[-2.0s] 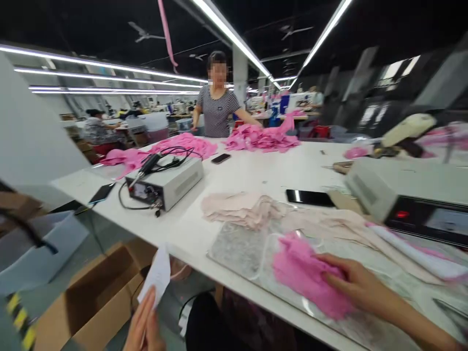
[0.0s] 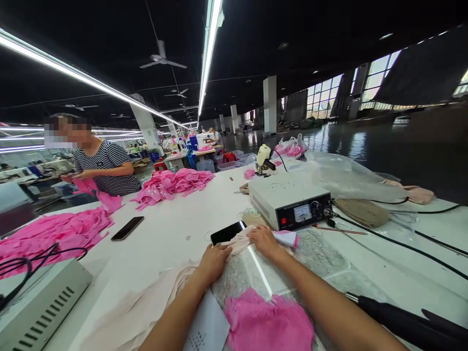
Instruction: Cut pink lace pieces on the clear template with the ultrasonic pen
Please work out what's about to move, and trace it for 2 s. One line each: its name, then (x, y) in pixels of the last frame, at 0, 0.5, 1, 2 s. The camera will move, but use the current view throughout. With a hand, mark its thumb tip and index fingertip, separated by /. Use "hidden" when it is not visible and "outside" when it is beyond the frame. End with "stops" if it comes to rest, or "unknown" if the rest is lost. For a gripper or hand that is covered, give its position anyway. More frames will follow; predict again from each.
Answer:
stack of pink lace pieces: (268, 324) (256, 322) (273, 326) (273, 326)
white pattern strip with pink fabric: (286, 238) (276, 236) stops
left hand: (232, 261)/(232, 252) (225, 253)/(234, 250) (326, 268)/(323, 257) (330, 241)/(325, 234)
right hand: (246, 241)/(246, 234) (290, 321)/(283, 313) unknown

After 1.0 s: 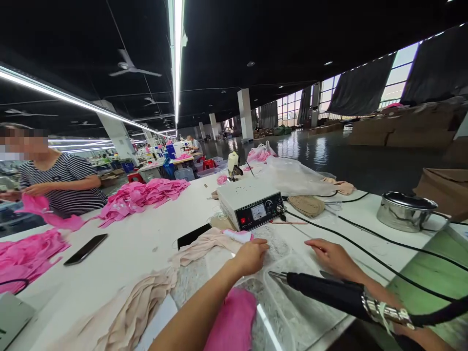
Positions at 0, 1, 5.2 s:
left hand: (272, 257)/(271, 248) (281, 235)/(278, 229) outside

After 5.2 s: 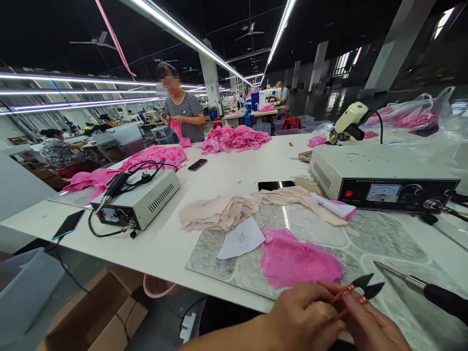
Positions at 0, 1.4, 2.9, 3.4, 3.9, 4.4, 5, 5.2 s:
stack of pink lace pieces: (298, 260) (314, 244) (307, 248) (301, 246) (305, 254) stops
red thread snips: (354, 292) (359, 264) (353, 255) (332, 243) (334, 240) (338, 240) (333, 240) (334, 241)
left hand: (337, 317)/(338, 315) (308, 267)/(309, 263) (306, 275)/(307, 272) (311, 282)/(312, 279) (313, 249)/(314, 248) (315, 260)/(313, 258) (309, 252)/(307, 250) (302, 245)/(304, 250)
right hand: (344, 281)/(326, 284) (347, 264)/(335, 254) (340, 251)/(341, 259) (322, 244)/(333, 254) (326, 242)/(337, 252) (331, 240)/(340, 250) (325, 240)/(329, 241) (325, 242)/(336, 251)

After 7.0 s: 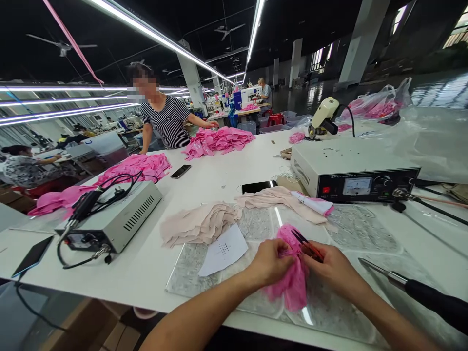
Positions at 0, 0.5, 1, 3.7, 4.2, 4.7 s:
stack of pink lace pieces: (290, 268) (291, 276) (303, 281) (287, 260) (305, 250) (304, 272)
red thread snips: (309, 246) (306, 244) (303, 236) hidden hidden (451, 259)
left hand: (292, 261)/(291, 260) (293, 259)/(286, 266) (291, 258)/(287, 263) (278, 248)/(278, 255) (300, 242)/(291, 243) (299, 274)/(287, 277)
right hand: (298, 253)/(309, 263) (290, 252)/(300, 260) (298, 246)/(297, 247) unknown

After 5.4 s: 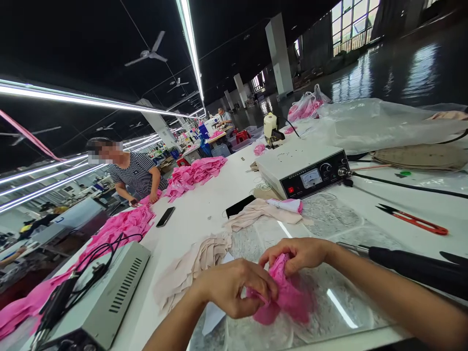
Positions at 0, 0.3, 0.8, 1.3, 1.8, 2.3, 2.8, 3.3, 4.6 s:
stack of pink lace pieces: (282, 291) (286, 268) (282, 276) (274, 273) (278, 272) (283, 277) (284, 284) (284, 283) (293, 300)
left hand: (257, 305)/(264, 316) (269, 287)/(270, 289) (282, 272)/(273, 252) (273, 270)/(270, 254) (260, 256)/(267, 255) (274, 262)/(276, 264) (280, 272)/(280, 262) (273, 265)/(281, 258) (286, 280)/(287, 272)
right hand: (278, 279)/(272, 275) (268, 251)/(269, 255) (270, 253)/(282, 254) (277, 270)/(265, 251) (278, 251)/(269, 229) (287, 250)/(276, 231) (289, 260)/(278, 243) (283, 258)/(276, 239) (291, 270)/(276, 262)

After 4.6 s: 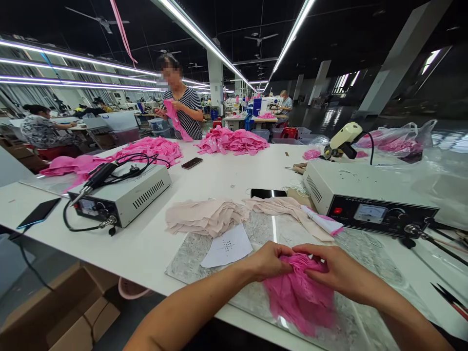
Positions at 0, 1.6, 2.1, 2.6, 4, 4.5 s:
stack of pink lace pieces: (300, 291) (284, 259) (289, 241) (287, 245) (304, 244) (304, 244)
single pink lace piece: hidden hidden (280, 280) hidden (290, 271) (287, 275)
left hand: (296, 273)/(300, 267) (296, 226)/(294, 227) (286, 216)/(286, 218) unknown
right hand: (306, 268)/(290, 254) (323, 240)/(319, 233) (293, 247)/(290, 230) (298, 244)/(295, 239) (308, 267)/(292, 258) (299, 269)/(288, 260)

